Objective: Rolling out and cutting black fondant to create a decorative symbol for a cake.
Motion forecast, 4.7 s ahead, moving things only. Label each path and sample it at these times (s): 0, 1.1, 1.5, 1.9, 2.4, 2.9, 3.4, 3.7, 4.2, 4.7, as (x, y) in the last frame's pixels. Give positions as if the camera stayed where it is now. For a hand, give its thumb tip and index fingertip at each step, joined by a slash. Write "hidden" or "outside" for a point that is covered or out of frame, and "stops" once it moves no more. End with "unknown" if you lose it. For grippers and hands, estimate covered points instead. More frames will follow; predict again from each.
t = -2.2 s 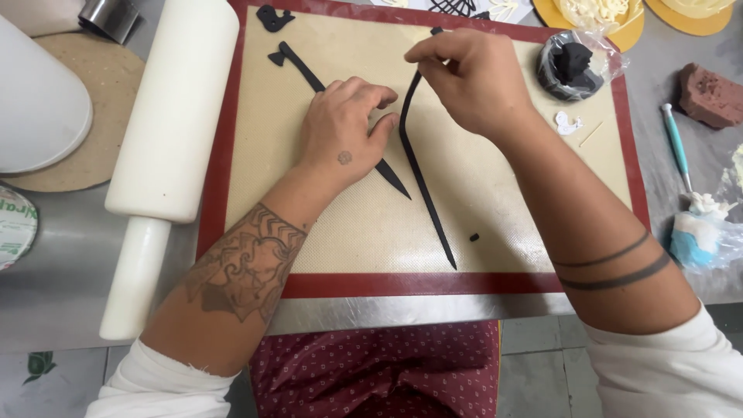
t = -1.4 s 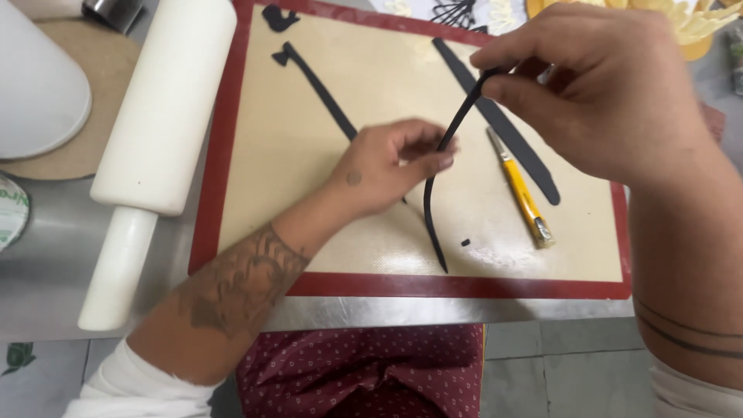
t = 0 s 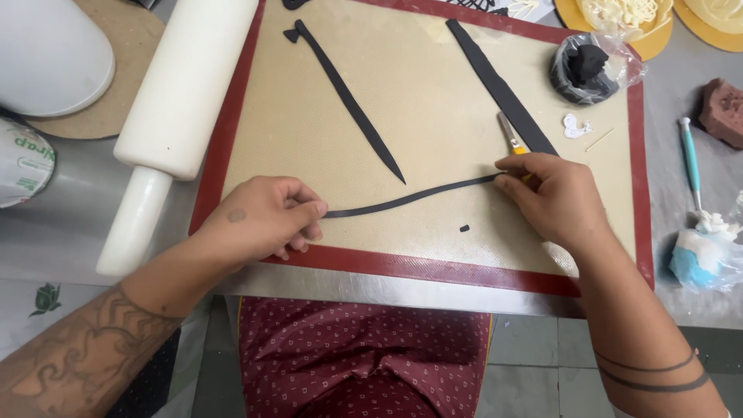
thin black fondant strip: (406, 200) (435, 148) (435, 148) (435, 148) (392, 182) (369, 190) (372, 199) (373, 204) (377, 209) (381, 211)
wider tapered black fondant strip: (352, 104) (391, 54) outside outside (358, 8) (358, 8) (358, 8) (358, 8) hidden hidden
left hand: (325, 208)/(322, 218) outside outside outside (296, 209)/(282, 188) (290, 235)/(275, 227) (320, 263)/(298, 259) (311, 263)/(300, 257) (328, 277)/(309, 268) (306, 261)/(294, 257)
right hand: (500, 181)/(503, 166) (555, 64)/(561, 53) (552, 70)/(557, 60) (539, 82)/(545, 71) (498, 177)/(500, 159) (467, 198)/(478, 194) (443, 217)/(448, 212) (466, 214)/(458, 203) (413, 240)/(414, 230) (327, 265)/(340, 248)

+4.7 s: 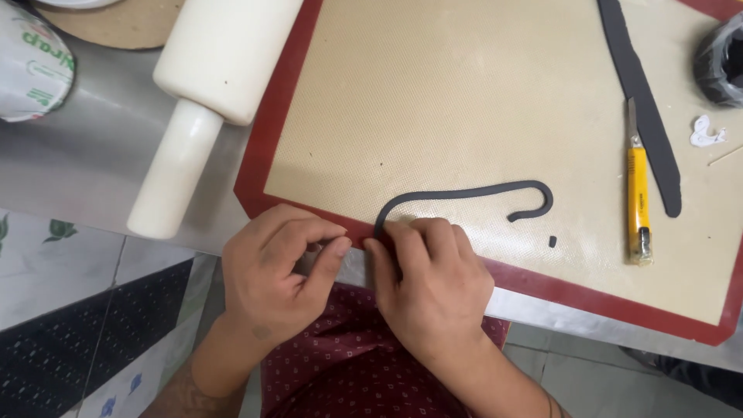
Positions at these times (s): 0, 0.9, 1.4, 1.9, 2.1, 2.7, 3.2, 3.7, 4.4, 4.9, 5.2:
thin black fondant strip: (459, 193) (469, 193) (470, 211) (482, 226) (485, 231) (464, 270) (530, 234) (531, 230) (534, 216) (521, 226) (515, 223)
left hand: (347, 239)/(333, 231) (354, 230)/(341, 227) (493, 84)/(484, 83) (497, 111)/(483, 101) (520, 153)/(504, 146) (538, 202)/(544, 181) (525, 214)/(529, 204) (524, 211)/(524, 208) (517, 223)/(519, 220) (502, 230)/(502, 225) (489, 223)/(493, 221)
right hand: (370, 242)/(392, 227) (531, 256)/(541, 248) (533, 241)/(514, 217) (540, 205)/(538, 187) (534, 195)/(535, 177) (551, 207)/(555, 193) (568, 257)/(561, 219) (547, 298)/(545, 230) (550, 242)/(556, 210) (550, 250)/(553, 221) (547, 250)/(556, 215)

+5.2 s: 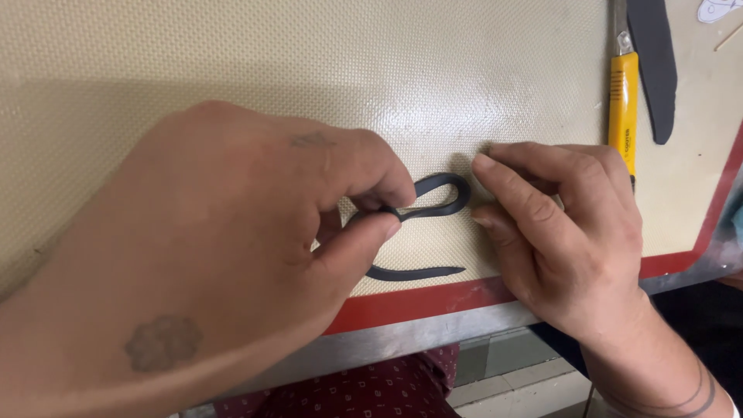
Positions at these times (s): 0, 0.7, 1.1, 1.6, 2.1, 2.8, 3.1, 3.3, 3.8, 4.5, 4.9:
thin black fondant strip: (424, 186) (417, 198) (413, 196) (417, 198) (412, 206) (395, 220) (399, 223) (400, 226) (415, 213) stops
left hand: (378, 210)/(387, 202) (365, 205)/(377, 198) (377, 201)/(378, 187) (382, 208)/(380, 197) (385, 201)/(377, 198) (372, 193)/(379, 181) (374, 190)/(381, 183) (378, 202)/(382, 191) (386, 207)/(393, 194) (393, 204)/(392, 189) (396, 199)/(397, 180)
right hand: (472, 206)/(482, 160) (474, 224)/(476, 184) (470, 233)/(470, 206) (466, 226)/(474, 184) (473, 253)/(494, 212) (355, 392)/(372, 335) (343, 376)/(370, 302) (418, 317)/(441, 270) (440, 263)/(461, 181) (450, 311)/(470, 208) (434, 327)/(449, 220)

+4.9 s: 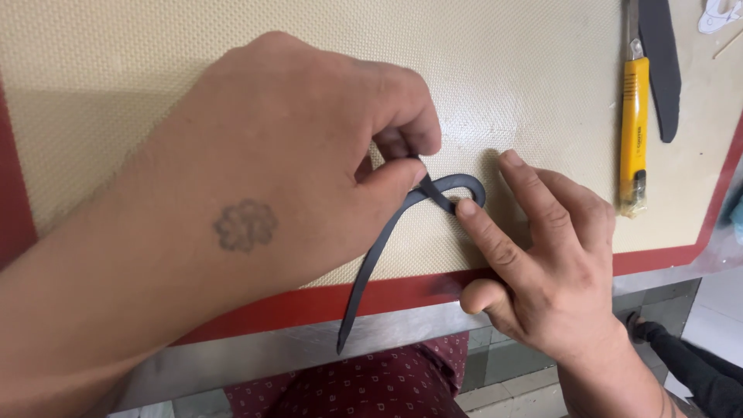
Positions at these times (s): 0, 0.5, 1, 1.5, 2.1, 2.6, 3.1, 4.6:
thin black fondant strip: (430, 189) (439, 189) (446, 189) (444, 189) (433, 195) (427, 202) (448, 189) (449, 199)
left hand: (414, 171)/(413, 155) (421, 145)/(420, 128) (413, 150)/(394, 146) (371, 193)/(334, 192) (333, 233)/(346, 187) (342, 251)/(363, 165) (354, 234)/(366, 175) (398, 219)/(414, 183)
right hand: (450, 301)/(461, 201) (465, 219)/(489, 184) (454, 235)/(464, 206) (457, 229)/(468, 201) (446, 223)/(445, 170) (420, 256)/(429, 168) (480, 214)/(481, 176) (499, 217)/(505, 201)

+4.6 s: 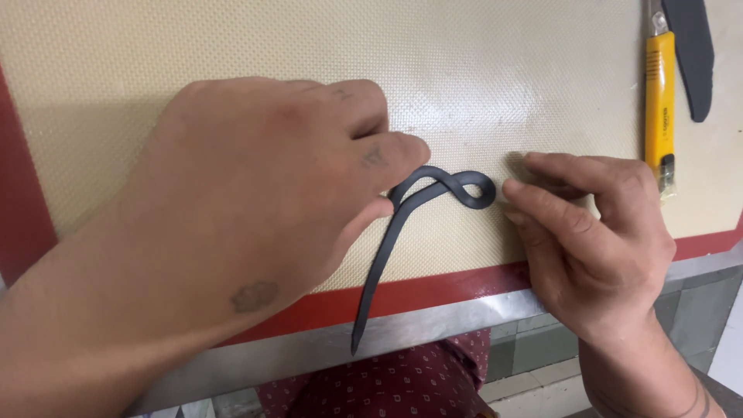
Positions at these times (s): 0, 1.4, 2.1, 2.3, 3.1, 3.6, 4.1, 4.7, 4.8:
thin black fondant strip: (447, 182) (451, 189) (462, 178) (459, 178) (460, 173) (464, 176) (470, 175) (462, 171) (462, 169)
left hand: (392, 206)/(409, 167) (408, 209)/(417, 151) (414, 208)/(422, 156) (415, 208)/(426, 152) (425, 209)/(444, 161) (428, 216)/(437, 159) (423, 213)/(439, 159) (430, 201)/(432, 186) (432, 201)/(431, 187)
right hand: (507, 203)/(512, 185) (512, 204)/(519, 160) (490, 204)/(521, 153) (491, 202)/(520, 151) (479, 213)/(487, 179) (476, 215)/(485, 184) (469, 223)/(485, 192) (477, 212)/(496, 185) (477, 213)/(495, 186)

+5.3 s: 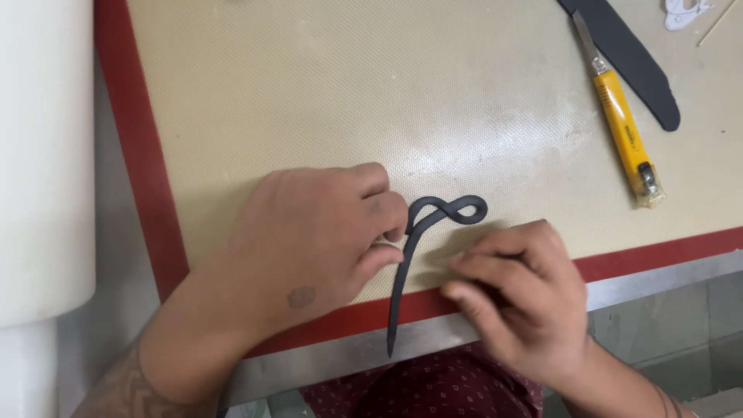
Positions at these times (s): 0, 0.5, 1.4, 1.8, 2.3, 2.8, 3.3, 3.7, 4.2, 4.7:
thin black fondant strip: (441, 209) (423, 213) (399, 205) (463, 254) (358, 94) (337, 138) (368, 183) (370, 194) (372, 218) (379, 179)
left hand: (406, 255)/(387, 235) (414, 230)/(386, 207) (419, 291)/(396, 266) (436, 243)/(444, 193) (378, 204)/(380, 211) (332, 226)/(326, 168) (354, 219)/(364, 144) (362, 226)/(372, 162) (368, 226)/(357, 216) (359, 220)/(363, 206)
right hand: (441, 294)/(453, 269) (479, 223)/(489, 200) (420, 265)/(418, 240) (513, 235)/(507, 247) outside (413, 95)/(404, 83) (423, 207)/(409, 204) (390, 231)/(385, 227) (411, 198)/(410, 173) (417, 178)/(396, 167)

